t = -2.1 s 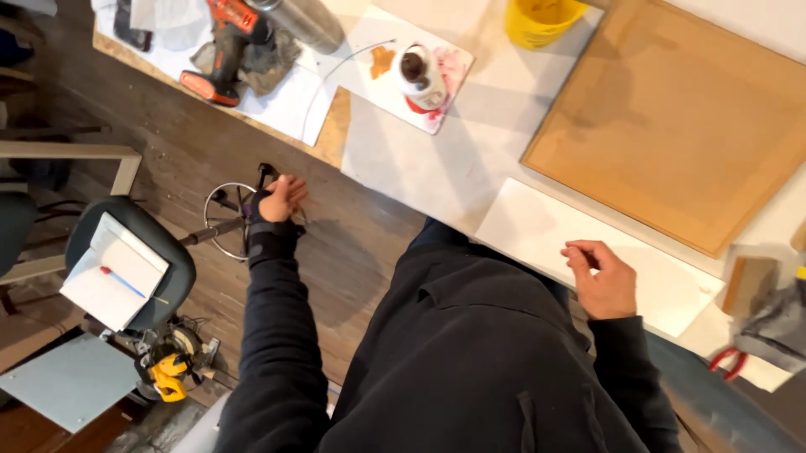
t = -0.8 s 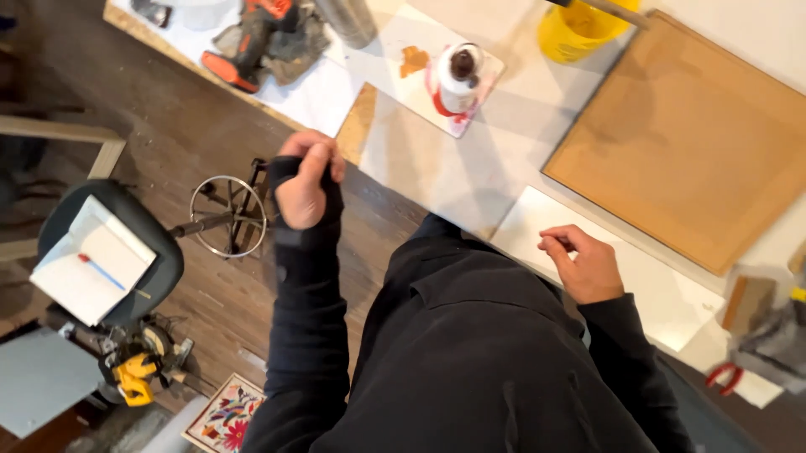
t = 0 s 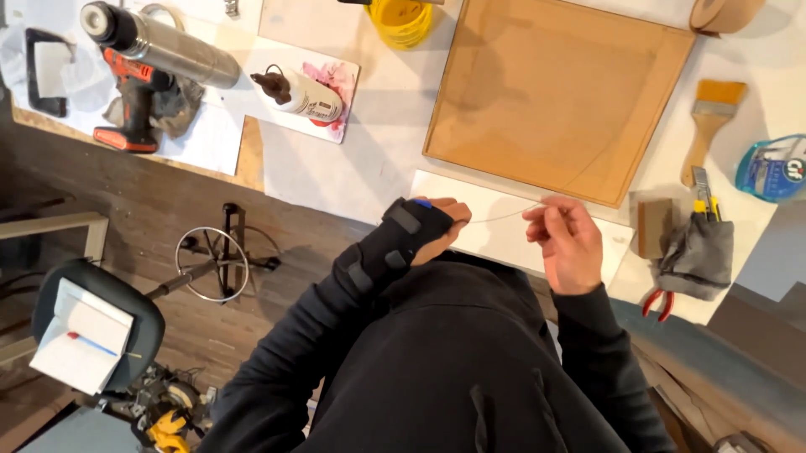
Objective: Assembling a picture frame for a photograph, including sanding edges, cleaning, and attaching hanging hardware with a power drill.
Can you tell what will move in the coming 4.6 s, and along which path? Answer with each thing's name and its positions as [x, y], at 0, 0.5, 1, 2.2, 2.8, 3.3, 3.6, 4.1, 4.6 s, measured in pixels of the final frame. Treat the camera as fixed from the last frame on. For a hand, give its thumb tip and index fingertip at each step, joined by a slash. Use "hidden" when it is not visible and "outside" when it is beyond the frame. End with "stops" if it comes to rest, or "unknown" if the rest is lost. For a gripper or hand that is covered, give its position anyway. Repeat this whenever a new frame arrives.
thin metal hanging wire: [560, 193] [568, 172] [576, 152] stops
orange and black cordless drill: [136, 91] [136, 91] [102, 80] [561, 287] [574, 328] [526, 279] [527, 275] [549, 267] [544, 274]
left hand: [460, 222]/[463, 220] [313, 197]/[300, 174] [128, 126]/[100, 117] [468, 315]/[469, 292] [530, 279]/[546, 276] [465, 187]/[469, 182] [452, 156]/[460, 153] [492, 163]/[494, 178] [494, 176]/[494, 189]
right hand: [554, 209]/[545, 206] [561, 145]/[551, 149] [501, 183]/[498, 181] [513, 283]/[524, 249] [532, 322]/[534, 295] [489, 278]/[496, 254] [490, 275]/[499, 250] [512, 272]/[515, 252] [512, 275]/[525, 254]

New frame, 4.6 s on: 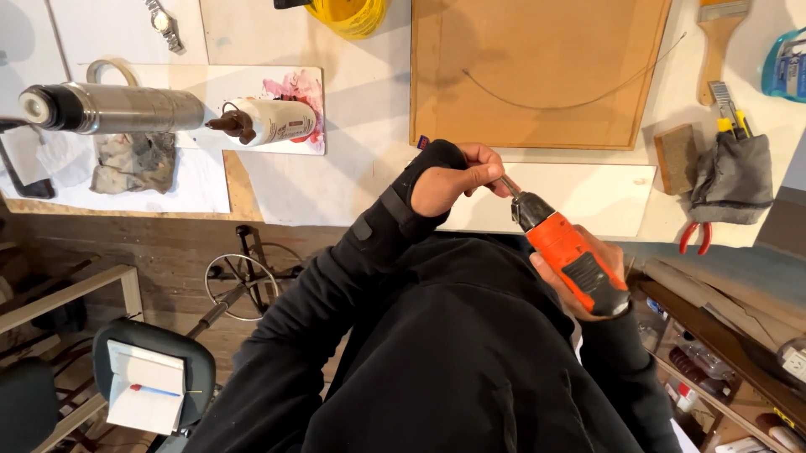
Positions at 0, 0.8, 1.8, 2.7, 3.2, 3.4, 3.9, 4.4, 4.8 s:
thin metal hanging wire: [584, 103] [575, 102] [440, 71] [517, 113] [518, 116] [518, 116] [523, 109] [530, 131] [536, 98]
orange and black cordless drill: [569, 255] [597, 245] [630, 217] [502, 248] [497, 253] [497, 256] [496, 262] [458, 249] [421, 218]
left hand: [495, 165]/[499, 177] [460, 64]/[457, 61] [406, 111]/[409, 103] [412, 143]/[420, 135] [417, 150]/[422, 141] [418, 151]/[424, 143] [433, 167]/[436, 155] [408, 191]/[409, 186] [396, 162]/[388, 149]
right hand: [537, 260]/[546, 235] [563, 253]/[571, 235] [590, 225]/[597, 215] [463, 246]/[470, 235] [459, 251]/[466, 243] [458, 253]/[466, 244] [460, 257]/[470, 246] [438, 261]/[449, 238] [420, 240]/[423, 208]

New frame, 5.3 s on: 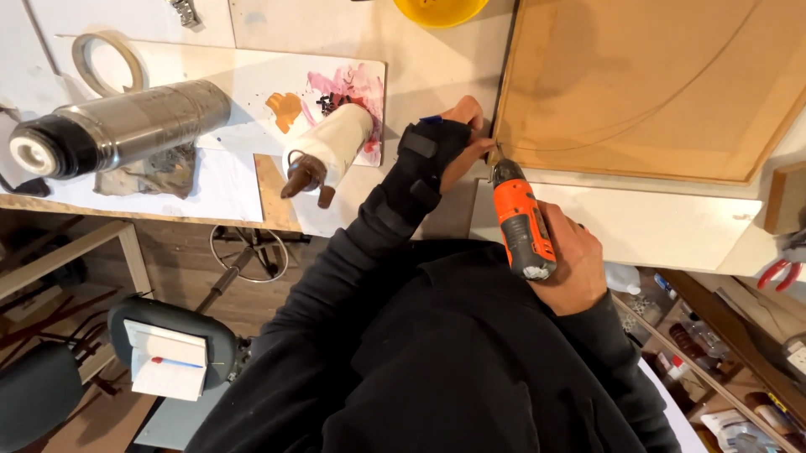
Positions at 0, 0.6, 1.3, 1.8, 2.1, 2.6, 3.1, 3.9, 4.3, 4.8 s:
thin metal hanging wire: [667, 101] [660, 108] [660, 106] [658, 107] [654, 113] [656, 116] [654, 118] [657, 146] [669, 147] [671, 135]
orange and black cordless drill: [521, 221] [519, 208] [521, 197] [521, 195] [522, 196] [524, 189] [523, 193] [547, 176] [551, 180] [555, 176]
left hand: [490, 142]/[469, 128] [488, 135]/[473, 121] [487, 136]/[491, 123] [485, 142]/[490, 126] [488, 141]/[492, 119] [486, 141]/[499, 126] [490, 139]/[503, 120] [506, 113]/[508, 137] [516, 111]/[522, 136] [508, 120]/[511, 106]
right hand: [513, 245]/[529, 208] [518, 230]/[528, 195] [511, 219]/[525, 193] [513, 219]/[529, 195] [513, 219]/[529, 195] [517, 201]/[544, 184] [514, 215]/[536, 191] [524, 196]/[538, 178] [527, 203]/[542, 184] [528, 197]/[543, 177]

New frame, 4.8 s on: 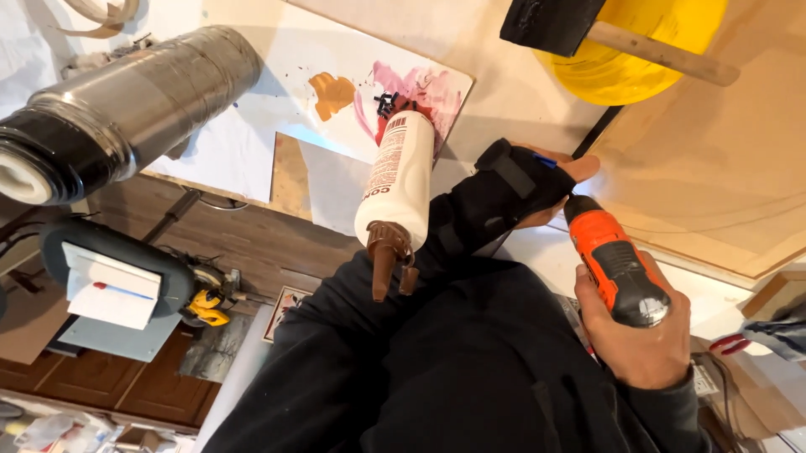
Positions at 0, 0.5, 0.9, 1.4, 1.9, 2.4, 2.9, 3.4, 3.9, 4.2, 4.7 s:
thin metal hanging wire: [718, 226] [722, 222] [691, 249] [739, 234] [739, 234] [739, 234] [739, 234] [739, 234] [739, 234] [739, 234] outside
orange and black cordless drill: [613, 262] [605, 264] [645, 330] outside [714, 430] outside outside outside [760, 427] [762, 418] [770, 403]
left hand: [580, 181]/[586, 162] [584, 170]/[559, 193] [559, 246]/[577, 225] [624, 422]/[634, 411] [745, 423]/[759, 430] outside outside [772, 397]/[792, 408] [764, 289]/[783, 271] [741, 159]/[784, 127] [759, 229]/[784, 226]
right hand: [579, 276]/[597, 253] [574, 276]/[596, 251] [594, 330]/[605, 320] [633, 415]/[641, 404] [698, 432]/[729, 413] [762, 448]/[778, 428] outside/[799, 435] outside [739, 428]/[766, 410] [735, 417]/[762, 401] [744, 399]/[761, 390]

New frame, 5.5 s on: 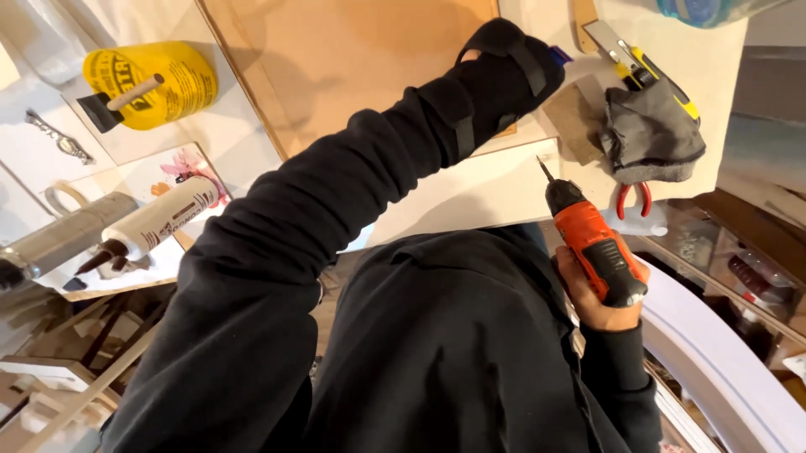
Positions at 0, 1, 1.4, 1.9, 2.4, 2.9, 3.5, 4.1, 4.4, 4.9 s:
thin metal hanging wire: hidden [365, 145] [364, 144] [369, 141] [368, 136] [378, 135] [384, 131] stops
orange and black cordless drill: [594, 245] [594, 241] [555, 215] [535, 203] [536, 196] [517, 180] [522, 169] [518, 152] stops
left hand: [512, 67]/[509, 52] [453, 122]/[447, 107] [474, 113]/[473, 114] [485, 122]/[477, 123] [481, 121]/[475, 121] [490, 106]/[488, 103] [483, 102]/[489, 97] [476, 105]/[487, 90] stops
right hand: [563, 253]/[577, 239] [560, 250]/[575, 238] [523, 228]/[539, 214] [505, 213]/[526, 197] [504, 207]/[524, 193] [491, 196]/[520, 177] [494, 186]/[523, 167] [494, 171]/[521, 157] [495, 169]/[523, 157] [497, 163]/[523, 153]

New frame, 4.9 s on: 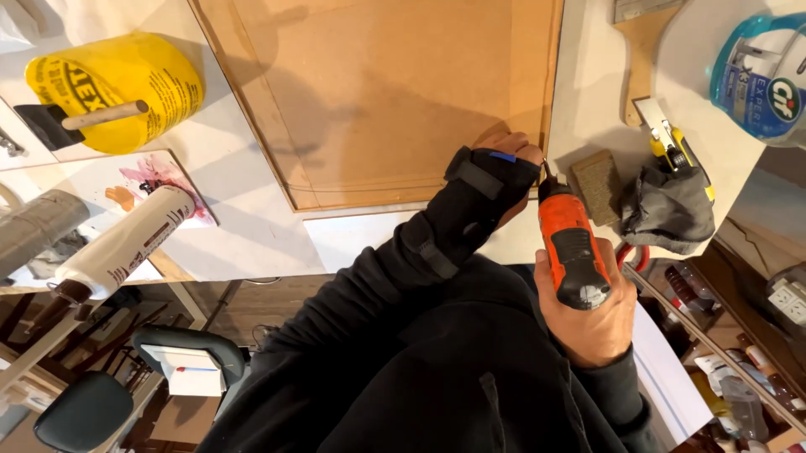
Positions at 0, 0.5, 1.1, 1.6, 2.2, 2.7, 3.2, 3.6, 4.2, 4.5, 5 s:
orange and black cordless drill: [570, 244] [569, 243] [572, 236] [572, 230] [581, 234] [582, 338] [616, 322] [618, 272] [606, 242] [605, 242] [594, 227]
left hand: [520, 172]/[533, 161] [518, 172]/[531, 160] [518, 175]/[529, 166] [524, 170]/[531, 161] [519, 172]/[534, 160] [509, 176]/[553, 157] [490, 195]/[501, 173] [477, 191]/[498, 181] [479, 189]/[497, 175] stops
right hand: [541, 257]/[570, 250] [540, 257]/[570, 249] [541, 251]/[572, 235] [538, 246]/[566, 231] [547, 258]/[584, 240] [558, 351]/[586, 333] [585, 339]/[606, 318] [585, 286]/[605, 266] [573, 259]/[594, 231] [575, 259]/[591, 237] [573, 254]/[606, 230]

